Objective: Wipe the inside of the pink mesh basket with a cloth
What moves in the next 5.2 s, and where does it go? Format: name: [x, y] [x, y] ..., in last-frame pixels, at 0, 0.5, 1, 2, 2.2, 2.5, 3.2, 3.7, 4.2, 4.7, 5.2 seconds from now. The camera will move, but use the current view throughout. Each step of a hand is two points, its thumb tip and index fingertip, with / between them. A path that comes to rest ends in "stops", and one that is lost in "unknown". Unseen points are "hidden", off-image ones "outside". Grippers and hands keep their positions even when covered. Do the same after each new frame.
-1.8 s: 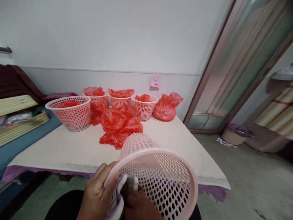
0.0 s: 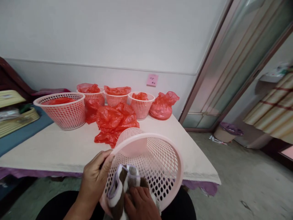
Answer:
pink mesh basket: [141, 167] [143, 166] [143, 169] [140, 160] [140, 169] [142, 171] [140, 166] [146, 166] [144, 169] [143, 169] [143, 164]
brown and white striped cloth: [125, 186] [120, 185] [133, 165] [123, 182] [117, 186] [133, 167] [126, 187] [123, 180] [137, 164] [118, 186] [127, 174]
left hand: [113, 156]/[116, 152] [112, 176]/[114, 167] [113, 179]/[116, 169] [110, 170]/[111, 161] [106, 178]/[109, 168] [111, 179]/[114, 169] [111, 155]/[114, 148] [117, 172]/[118, 162] [117, 171]/[120, 161] [115, 155]/[117, 148] [118, 173]/[122, 165]
right hand: [127, 200]/[124, 196] [114, 203]/[109, 181] [134, 166]/[131, 159] [119, 205]/[117, 188] [114, 206]/[108, 184] [136, 170]/[135, 169] [124, 208]/[124, 196] [117, 205]/[115, 180] [141, 176]/[138, 175] [119, 204]/[117, 194] [115, 188]/[116, 167]

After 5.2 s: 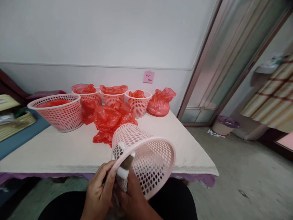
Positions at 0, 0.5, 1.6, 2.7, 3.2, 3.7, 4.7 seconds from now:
pink mesh basket: [140, 160] [135, 166] [138, 161] [129, 165] [129, 160] stops
brown and white striped cloth: [124, 170] [129, 154] [117, 174] [122, 164] [115, 177] [117, 176] [121, 175]
left hand: [115, 171]/[118, 163] [112, 173]/[116, 165] [109, 167]/[110, 158] [113, 157]/[118, 149] [114, 145]/[114, 140] [101, 162]/[104, 152] [111, 144]/[112, 140]
right hand: [112, 185]/[113, 165] [130, 149]/[127, 145] [109, 203]/[107, 181] [125, 175]/[122, 172] [115, 210]/[110, 184] unknown

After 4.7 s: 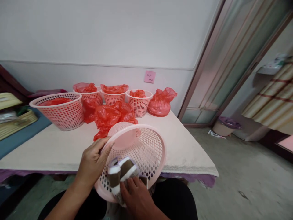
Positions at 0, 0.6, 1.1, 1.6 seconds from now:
pink mesh basket: [131, 158] [132, 169] [128, 171] [127, 171]
brown and white striped cloth: [121, 174] [123, 163] [134, 146] [130, 179]
left hand: [111, 143]/[113, 139] [111, 162]/[115, 153] [112, 158]/[116, 147] [104, 154]/[106, 144]
right hand: [123, 196]/[119, 183] [120, 172]/[118, 168] [141, 155]/[138, 151] [144, 184]/[141, 185]

